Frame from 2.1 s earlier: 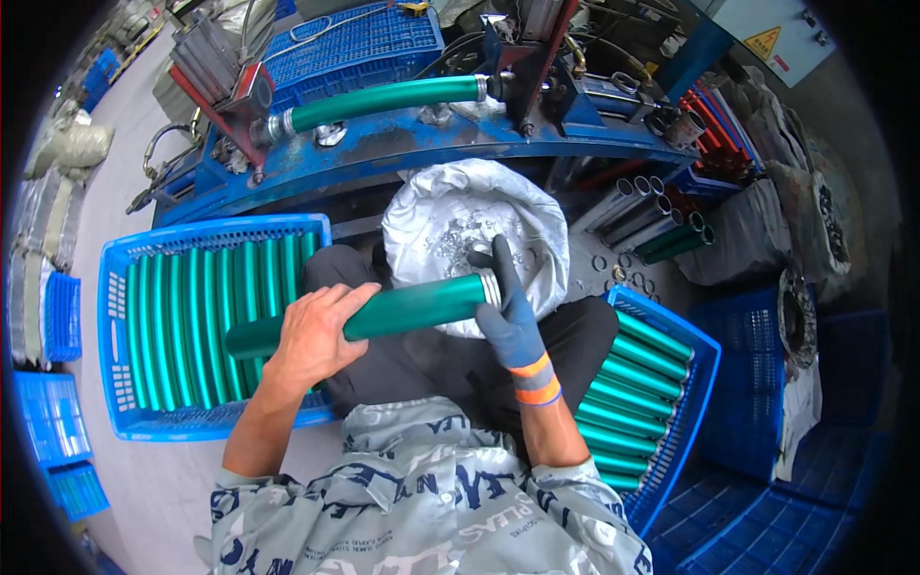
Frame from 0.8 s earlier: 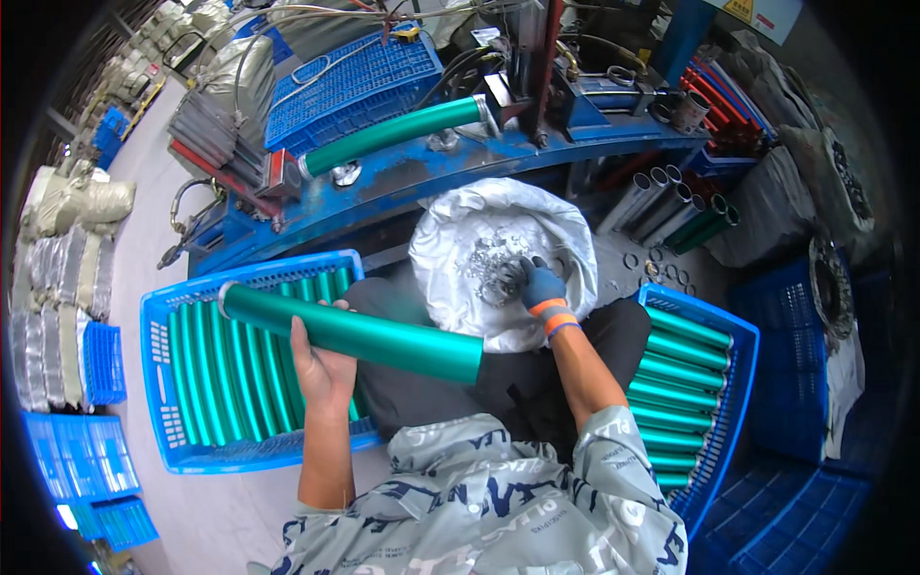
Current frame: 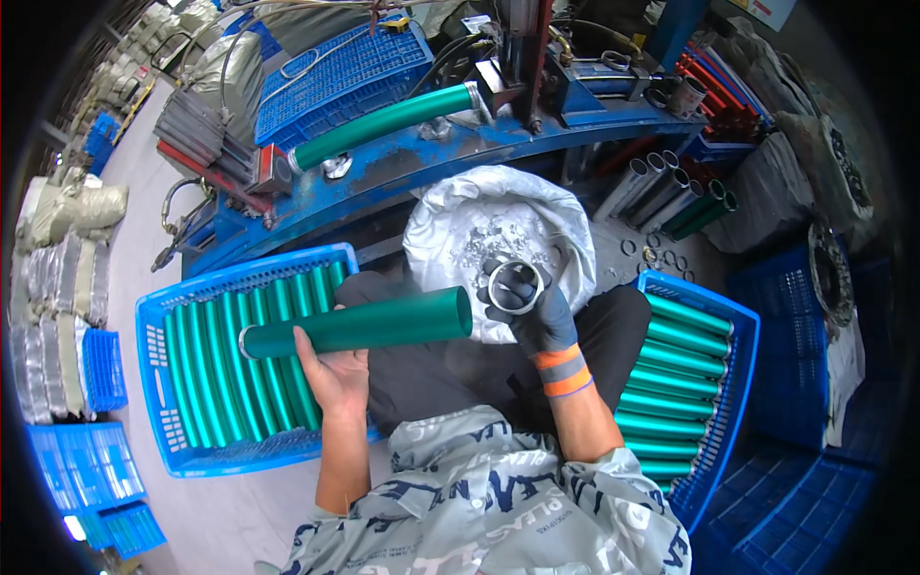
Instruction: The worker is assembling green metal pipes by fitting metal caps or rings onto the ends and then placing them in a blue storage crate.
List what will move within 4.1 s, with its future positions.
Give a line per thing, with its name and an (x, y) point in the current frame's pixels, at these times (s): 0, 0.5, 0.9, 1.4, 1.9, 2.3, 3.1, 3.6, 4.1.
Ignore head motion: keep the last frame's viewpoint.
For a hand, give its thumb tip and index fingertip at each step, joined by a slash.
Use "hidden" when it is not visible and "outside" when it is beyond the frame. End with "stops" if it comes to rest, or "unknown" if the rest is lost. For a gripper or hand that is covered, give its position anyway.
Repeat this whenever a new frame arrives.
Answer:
green metal pipe: (359, 326) (365, 327) (349, 331) (349, 322) (351, 324) (357, 313) (355, 308) (318, 275) (287, 272)
green metal pipe: (381, 121) (381, 121) (381, 121) (381, 121) (381, 121) (381, 121) (381, 121) (381, 121) (355, 117)
silver threaded ring: (244, 342) (242, 353) (220, 366) (224, 357) (228, 358) (247, 348) (236, 338) (230, 337) (228, 306)
silver threaded ring: (515, 286) (494, 293) (479, 293) (478, 289) (475, 289) (470, 281) (467, 275) (402, 217) (352, 233)
left hand: (297, 332)/(322, 312) (312, 337)/(333, 318) (308, 340)/(322, 320) (319, 330)/(327, 311) (323, 331)/(331, 313) (316, 321)/(334, 305) (315, 318)/(331, 298) (274, 301)/(296, 282) (247, 292)/(265, 270)
right hand: (545, 294)/(511, 258) (512, 303)/(505, 295) (481, 317)/(478, 269) (452, 305)/(468, 241) (448, 299)/(466, 240) (469, 314)/(475, 237) (465, 302)/(470, 249) (444, 155)/(452, 130) (399, 123)/(392, 88)

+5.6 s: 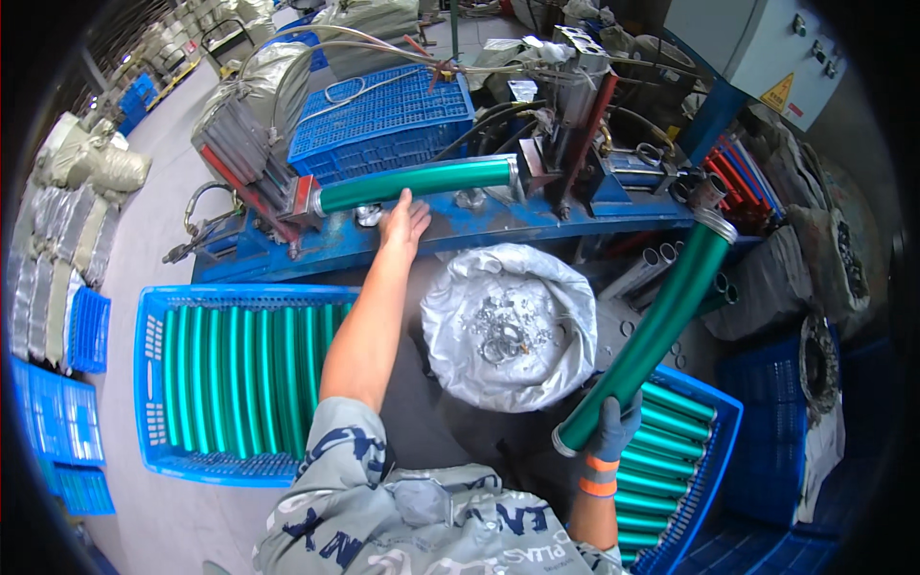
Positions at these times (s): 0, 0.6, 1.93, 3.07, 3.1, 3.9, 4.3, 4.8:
green metal pipe: (658, 331) (684, 561) hidden hidden hidden hidden hidden hidden
green metal pipe: hidden hidden (289, 384) (345, 359) (357, 364) (410, 396) (408, 404) (394, 401)
silver threaded ring: hidden hidden hidden (525, 359) (529, 360) (518, 359) (522, 381) (513, 379)
left hand: (405, 192)/(410, 198) (384, 268)/(384, 260) (305, 370)/(289, 363) (343, 389)/(327, 357) (349, 392)/(334, 357) (396, 419)/(396, 377) (388, 423)/(399, 387) (380, 420)/(394, 385)
right hand: (612, 400)/(621, 377) (664, 558)/(660, 561) (509, 357)/(514, 344) (548, 357)/(524, 347) (551, 359)/(525, 349) (544, 363)/(521, 351) (526, 406)/(527, 351) (510, 407)/(520, 358)

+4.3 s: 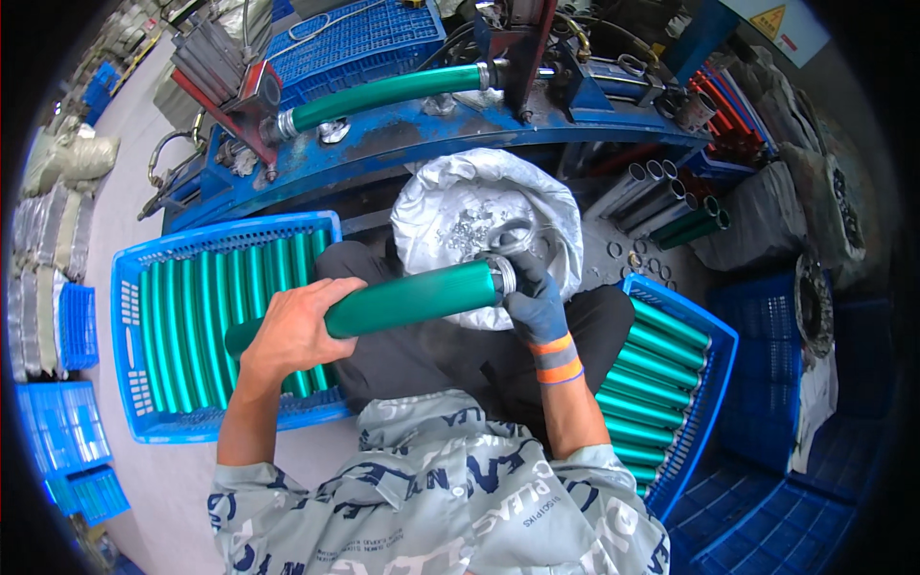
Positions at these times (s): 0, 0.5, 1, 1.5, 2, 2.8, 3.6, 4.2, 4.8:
green metal pipe: (371, 309) (356, 308) (383, 302) (356, 267) (354, 286) (360, 288) (350, 296) (352, 296) hidden
silver threaded ring: (500, 277) (490, 277) (471, 262) (348, 146) (207, 287) (239, 304) (233, 306) (236, 308) hidden
silver threaded ring: (513, 236) (516, 251) (529, 252) (513, 256) (520, 270) (491, 282) (539, 288) (539, 282) (532, 279)
left hand: (349, 334)/(360, 290) (341, 332)/(354, 288) (364, 340)/(359, 290) (391, 321)/(373, 271) (284, 285)/(314, 264) (299, 293)/(325, 275) (286, 302)/(309, 284) (288, 303)/(308, 288) unknown
right hand: (506, 306)/(505, 244) (488, 309)/(497, 253) (558, 273)/(523, 241) (517, 264)/(522, 251) (549, 290)/(525, 258) (481, 326)/(538, 234) (579, 299)/(535, 254) (585, 289)/(537, 248) (577, 279)/(531, 239)

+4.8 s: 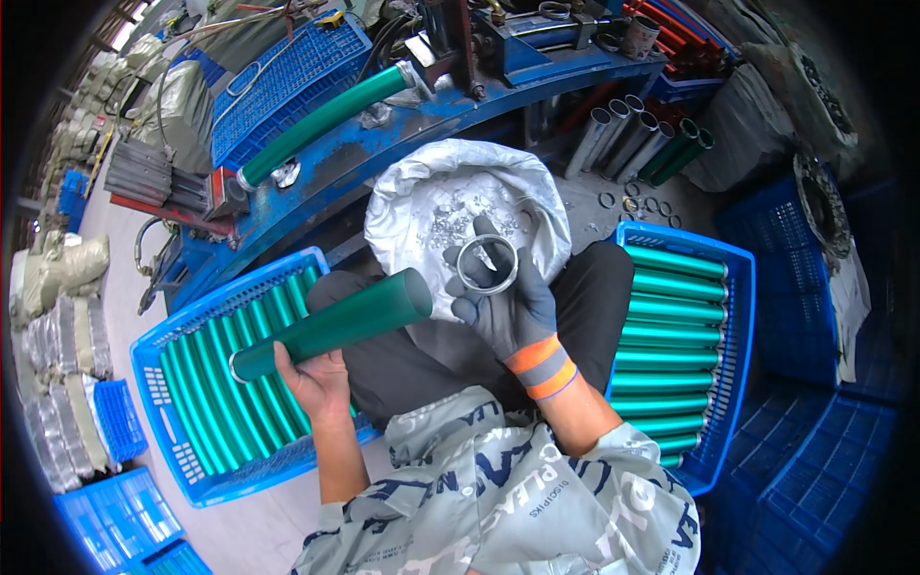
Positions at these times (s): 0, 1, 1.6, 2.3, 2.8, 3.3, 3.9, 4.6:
green metal pipe: hidden (334, 327) (335, 328) (355, 312) (350, 317) (332, 317) (335, 307) (310, 327)
silver threaded ring: hidden (236, 367) (235, 367) (256, 344) (252, 351) (248, 359) (250, 351) (244, 376)
silver threaded ring: (487, 264) (475, 260) (480, 254) (563, 216) (533, 234) (629, 178) hidden hidden
right hand: (533, 252)/(478, 224) (493, 284)/(490, 223) (503, 274)/(499, 221) (584, 238)/(576, 186) (569, 243)/(518, 203) (648, 187)/(664, 180) (482, 240)/(483, 226) (475, 219)/(482, 203)

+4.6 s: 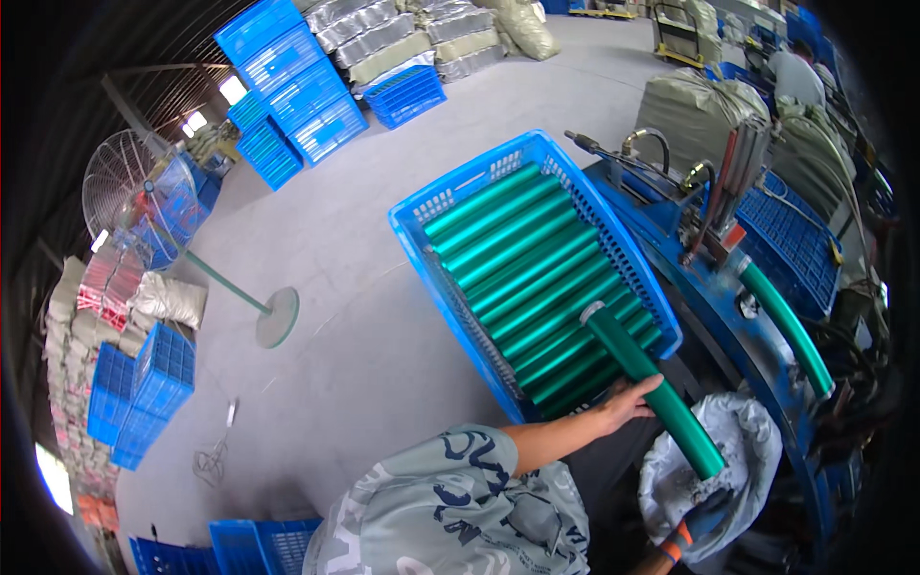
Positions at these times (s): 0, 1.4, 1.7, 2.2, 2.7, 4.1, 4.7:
green metal pipe: (654, 388) (673, 419) (681, 440) (679, 439) (677, 447) (703, 402) (673, 358)
silver threaded ring: (591, 310) (612, 326) (619, 318) (619, 322) (630, 374) (724, 309) (590, 277)
silver threaded ring: hidden (729, 539) (720, 524) (716, 520) (730, 524) (673, 511) (746, 434)
left hand: (661, 380)/(663, 382) (660, 386)/(668, 392) (668, 401)/(680, 403) (667, 403)/(675, 406) (673, 410)/(669, 424) (713, 441)/(715, 409) (658, 344)/(659, 341)
right hand: (727, 497)/(737, 496) (728, 568)/(750, 527) (712, 538)/(738, 512) (698, 533)/(734, 509) (706, 536)/(753, 520) (702, 505)/(667, 491) (807, 360)/(836, 336)

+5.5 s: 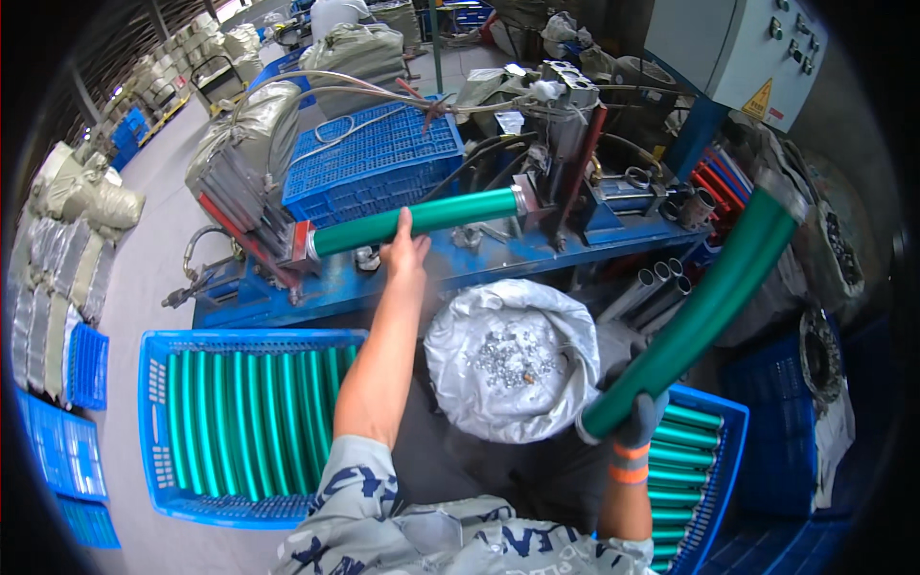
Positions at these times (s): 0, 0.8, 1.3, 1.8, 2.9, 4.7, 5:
green metal pipe: (704, 316) (633, 364) (489, 404) (492, 418) (430, 406) (712, 567) outside
silver threaded ring: (783, 191) (680, 259) (468, 322) (452, 348) (530, 419) (791, 531) outside
silver threaded ring: (586, 430) (565, 489) hidden hidden (337, 400) outside outside
left hand: (410, 214)/(409, 223) (452, 273)/(457, 276) (516, 414)/(513, 380) (499, 415)/(482, 392) (530, 458)/(562, 417) (448, 353)/(444, 341) (443, 356)/(439, 346)
right hand: (644, 401)/(638, 350) (598, 448)/(592, 417) (490, 508)/(487, 481) (502, 475)/(529, 445) (562, 417)/(543, 405) (708, 567)/(713, 565) outside

